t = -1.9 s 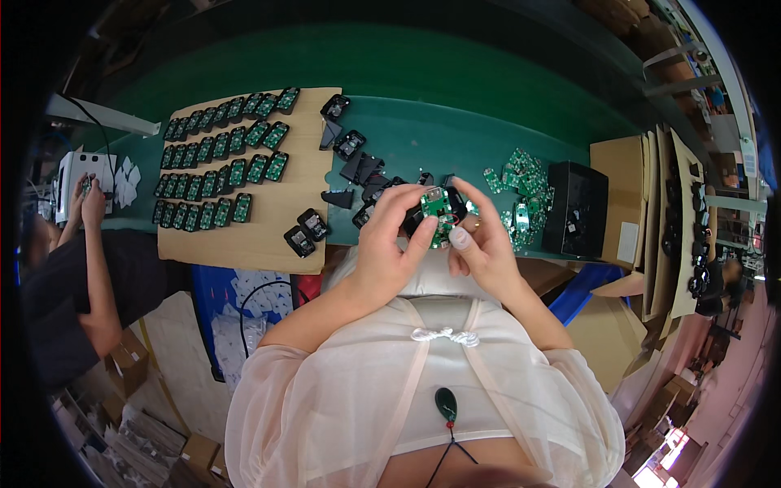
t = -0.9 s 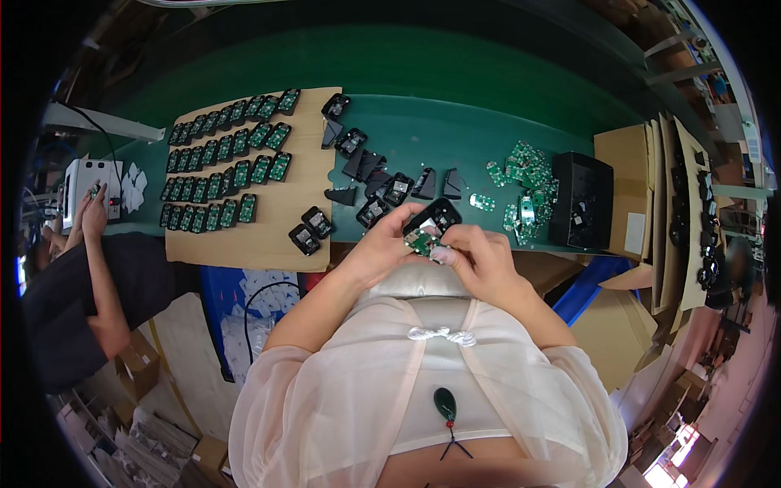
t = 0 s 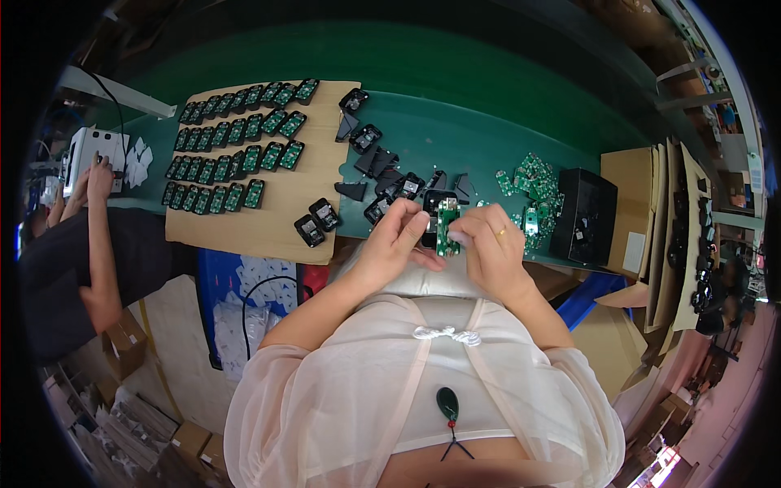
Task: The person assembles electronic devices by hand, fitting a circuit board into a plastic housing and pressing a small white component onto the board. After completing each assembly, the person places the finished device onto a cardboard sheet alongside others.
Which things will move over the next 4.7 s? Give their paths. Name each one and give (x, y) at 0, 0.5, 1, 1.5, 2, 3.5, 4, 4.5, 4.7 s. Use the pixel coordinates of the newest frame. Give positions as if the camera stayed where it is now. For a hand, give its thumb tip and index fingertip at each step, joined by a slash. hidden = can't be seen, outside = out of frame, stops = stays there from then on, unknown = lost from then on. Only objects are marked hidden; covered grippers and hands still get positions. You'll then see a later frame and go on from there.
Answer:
black plastic housing: (437, 212) (443, 207) (441, 218) (413, 208) (379, 222) (281, 192) stops
green circuit board: (448, 226) (433, 235) (444, 218) (413, 208) (379, 222) (281, 192) stops
black plastic housing: (347, 126) (347, 126) (347, 126) (347, 126) (347, 126) (349, 128) (400, 183) (435, 216) (433, 234)
left hand: (431, 218)/(424, 216) (418, 213)/(430, 201) (425, 227)/(440, 208) (415, 207)/(419, 197) (380, 228)/(374, 207) (351, 143)/(342, 130) (382, 191)/(389, 175) (421, 207)/(427, 189) (426, 220)/(438, 212)
right hand: (459, 232)/(461, 226) (446, 239)/(443, 229) (458, 224)/(457, 215) (434, 220)/(440, 186) (384, 240)/(379, 203) (407, 222)/(402, 218) (432, 194)/(437, 169) (448, 215)/(449, 212) (471, 194)/(477, 190)

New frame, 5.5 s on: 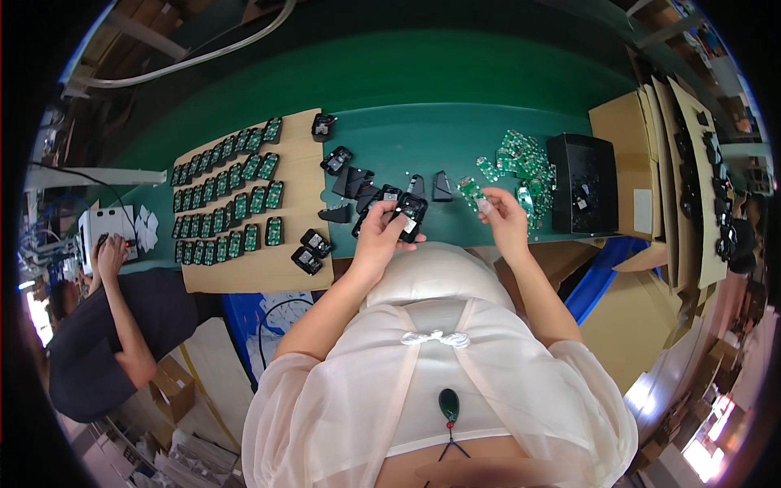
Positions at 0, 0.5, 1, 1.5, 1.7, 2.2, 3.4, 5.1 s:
black plastic housing: (409, 217) (412, 210) (410, 227) (396, 233) (387, 231) (380, 234) (370, 235) (385, 238)
green circuit board: (473, 195) (401, 220) (418, 221) (414, 234) (405, 230) (404, 232) (397, 228) (407, 223)
left hand: (404, 213)/(405, 205) (406, 217)/(404, 199) (408, 219)/(410, 204) (412, 228)/(413, 210) (400, 227)/(401, 213) (404, 225)/(400, 218) (390, 230)/(382, 203) (391, 246)/(375, 201)
right hand: (479, 202)/(482, 192) (417, 234)/(427, 210) (433, 226)/(442, 206) (422, 231)/(423, 220) (423, 227)/(425, 219) (420, 236)/(421, 224) (421, 235)/(413, 224) (420, 231)/(420, 206)

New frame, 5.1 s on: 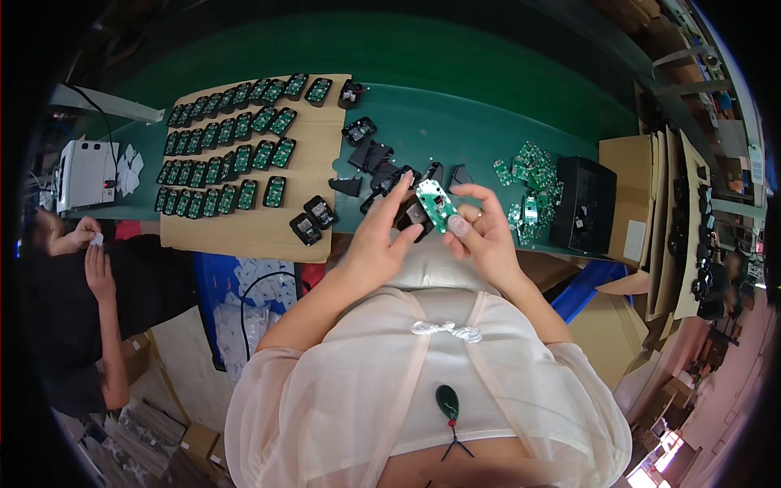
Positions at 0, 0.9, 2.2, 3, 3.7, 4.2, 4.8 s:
black plastic housing: (414, 217) (418, 203) (400, 214) (326, 133) (309, 122) stops
green circuit board: (437, 206) (418, 233) (401, 211) (326, 133) (309, 122) stops
black plastic housing: (350, 94) (350, 94) (350, 94) (350, 94) (353, 90) (420, 177) (434, 229)
left hand: (418, 226)/(411, 177) (422, 208)/(415, 201) (394, 215)/(390, 189) (325, 125)/(320, 125) (365, 106)/(353, 94) (417, 205)/(415, 155) (416, 248)/(431, 217)
right hand: (453, 216)/(454, 191) (432, 244)/(430, 228) (402, 230)/(403, 195) (399, 209)/(397, 194) (424, 224)/(422, 220) (429, 196)/(430, 176) (494, 180)/(504, 168)

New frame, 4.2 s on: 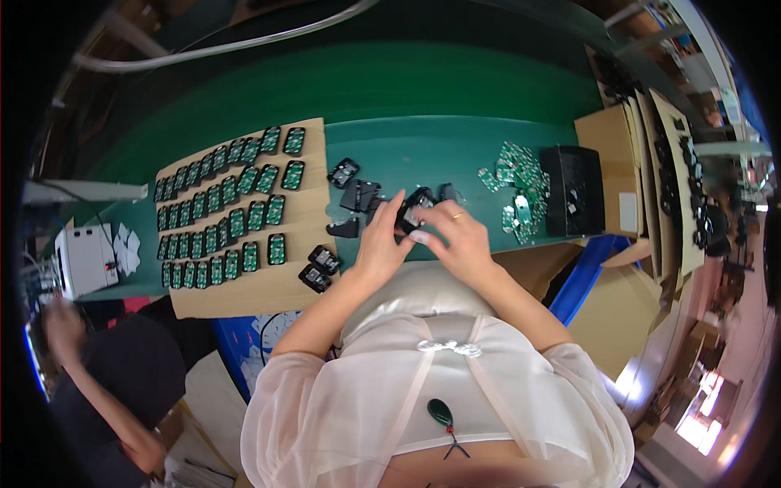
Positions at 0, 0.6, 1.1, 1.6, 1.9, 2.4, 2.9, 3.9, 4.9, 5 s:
black plastic housing: (412, 213) (438, 257) (432, 229) (436, 222) (442, 230) (450, 240) (436, 248) (416, 222) (420, 184) (419, 193)
green circuit board: (489, 179) (480, 180) (474, 186) (459, 233) (449, 231) (448, 233) (448, 244) (433, 222) (438, 182) (438, 189)
left hand: (415, 235)/(402, 189) (423, 277)/(430, 244) (418, 232)/(416, 217) (425, 221)/(425, 207) (428, 224)/(431, 210) (436, 229)/(437, 219) (443, 234)/(441, 215) (421, 219)/(420, 214) (432, 194)/(427, 158) (437, 201)/(429, 164)
right hand: (425, 228)/(422, 209) (482, 187)/(489, 173) (477, 191)/(478, 181) (479, 237)/(481, 209) (472, 235)/(476, 209) (466, 234)/(470, 211) (456, 244)/(455, 234) (437, 219)/(438, 211) (451, 192)/(455, 183) (451, 201)/(456, 192)

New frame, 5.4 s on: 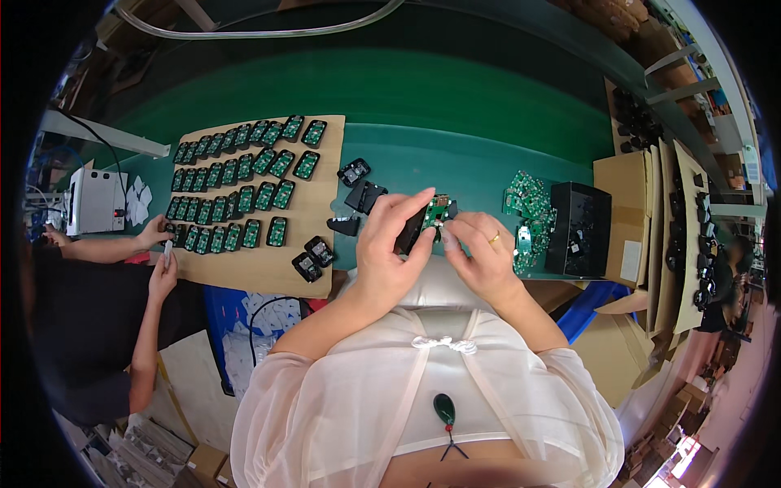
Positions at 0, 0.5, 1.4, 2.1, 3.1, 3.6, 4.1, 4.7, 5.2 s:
black plastic housing: (412, 229) (415, 243) (415, 233) (416, 236) (427, 240) (422, 242) (393, 251) (343, 228) (318, 192)
green circuit board: (437, 218) (439, 222) (445, 213) (445, 221) (432, 245) (431, 237) (403, 245) (357, 223) (330, 208)
left hand: (429, 232)/(431, 191) (430, 236)/(434, 199) (433, 229)/(444, 196) (437, 235)/(437, 198) (424, 233)/(423, 214) (422, 244)/(416, 219) (400, 245)/(395, 224) (350, 220)/(350, 207) (325, 191)/(317, 184)
right hand: (449, 231)/(454, 226) (451, 244)/(455, 234) (451, 237)/(456, 226) (449, 223)/(451, 205) (447, 255)/(442, 245) (437, 239)/(442, 233) (415, 252)/(416, 227) (378, 234)/(376, 223) (402, 241)/(397, 236)

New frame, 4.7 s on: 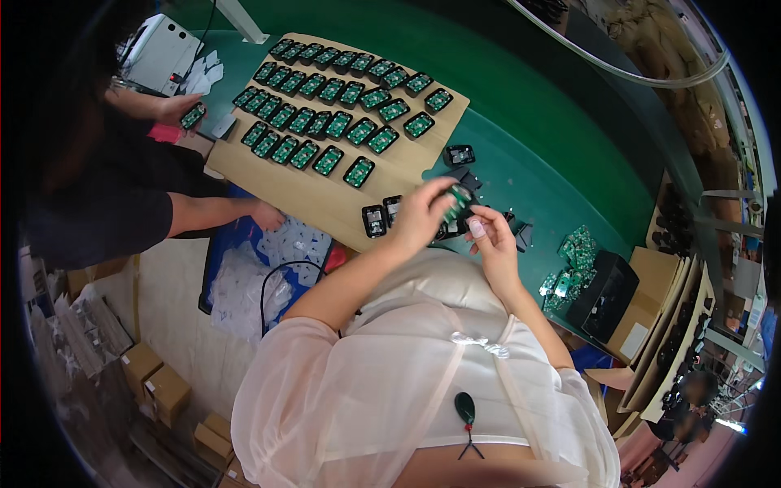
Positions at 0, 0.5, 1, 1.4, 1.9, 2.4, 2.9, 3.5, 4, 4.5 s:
black plastic housing: (455, 203) (417, 154) (408, 152) stops
green circuit board: (455, 203) (430, 175) (408, 152) stops
black plastic housing: (459, 155) (459, 155) (466, 150) (509, 225) (503, 231) (535, 235) (538, 240) (535, 249) (528, 250) (545, 248)
green circuit board: hidden hidden hidden hidden hidden (565, 241) (537, 244) (531, 245) (530, 259) (540, 253)
left hand: (448, 196)/(452, 184) (414, 156)/(411, 145) (459, 161)/(453, 140) (492, 240)/(500, 203) (492, 232)/(496, 223) (521, 229)/(524, 223) (521, 236)/(528, 221) (525, 241)/(532, 227) (531, 252)/(534, 236) (538, 256)/(544, 249)
right hand: (473, 223)/(472, 211) (487, 238)/(482, 232) (500, 245)/(502, 233) (513, 228)/(517, 222) (565, 259)/(575, 261) (567, 250)/(569, 248) (543, 262)/(558, 250) (539, 260)/(550, 249) (539, 260)/(547, 255) (551, 265)/(558, 263)

